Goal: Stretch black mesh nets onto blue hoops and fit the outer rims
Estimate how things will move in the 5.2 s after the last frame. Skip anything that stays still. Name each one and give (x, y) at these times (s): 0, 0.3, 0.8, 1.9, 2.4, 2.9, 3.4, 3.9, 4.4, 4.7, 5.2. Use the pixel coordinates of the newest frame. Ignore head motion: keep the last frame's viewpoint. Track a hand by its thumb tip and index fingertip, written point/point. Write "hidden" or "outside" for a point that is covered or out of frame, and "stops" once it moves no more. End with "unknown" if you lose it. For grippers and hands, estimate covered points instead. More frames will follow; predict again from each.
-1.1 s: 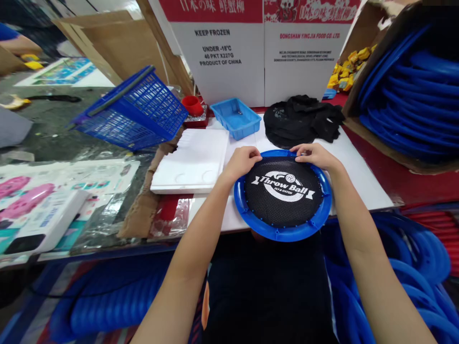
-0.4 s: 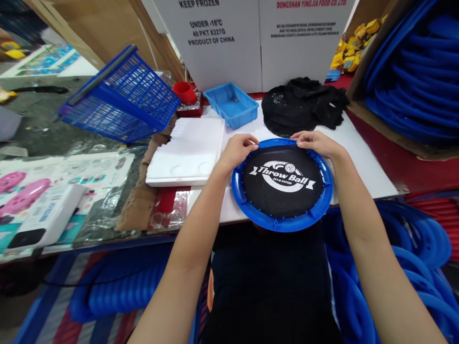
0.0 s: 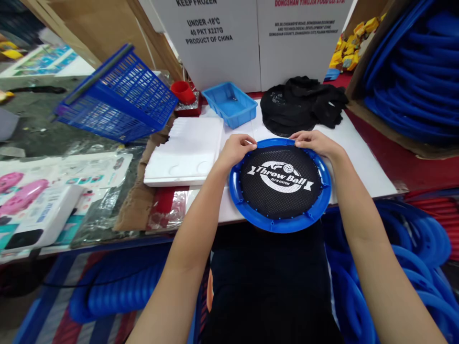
blue hoop with black Throw Ball mesh: (280, 183) (280, 184) (279, 185) (280, 187) (279, 187) (280, 186) (279, 186) (279, 185) (278, 187) (278, 187) (277, 196)
left hand: (257, 147)/(257, 146) (257, 147)/(257, 146) (258, 147)/(257, 147) (272, 165)/(272, 154) (264, 144)/(266, 147) (263, 143)/(267, 140) (264, 143)/(263, 139) (263, 145)/(264, 140) (269, 150)/(274, 151) (275, 163)/(275, 153) (268, 157)/(267, 156)
right hand: (295, 146)/(298, 148) (294, 147)/(297, 148) (294, 148)/(297, 151) (283, 160)/(278, 154) (288, 148)/(291, 149) (288, 144)/(290, 148) (289, 145)/(289, 149) (290, 146)/(288, 149) (283, 148)/(277, 147) (281, 158)/(274, 151) (276, 155)/(276, 156)

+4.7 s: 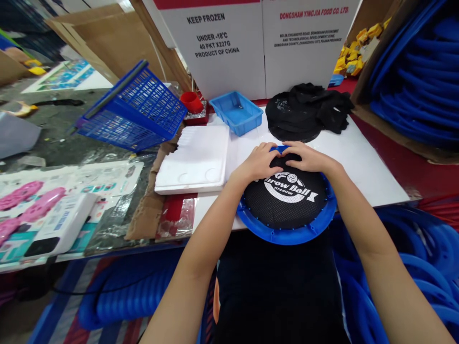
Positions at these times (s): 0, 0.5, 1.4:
blue hoop with black Throw Ball mesh: (285, 194) (285, 203) (284, 204)
left hand: (281, 169)/(282, 159) (275, 164)/(274, 163) (275, 157)/(275, 153)

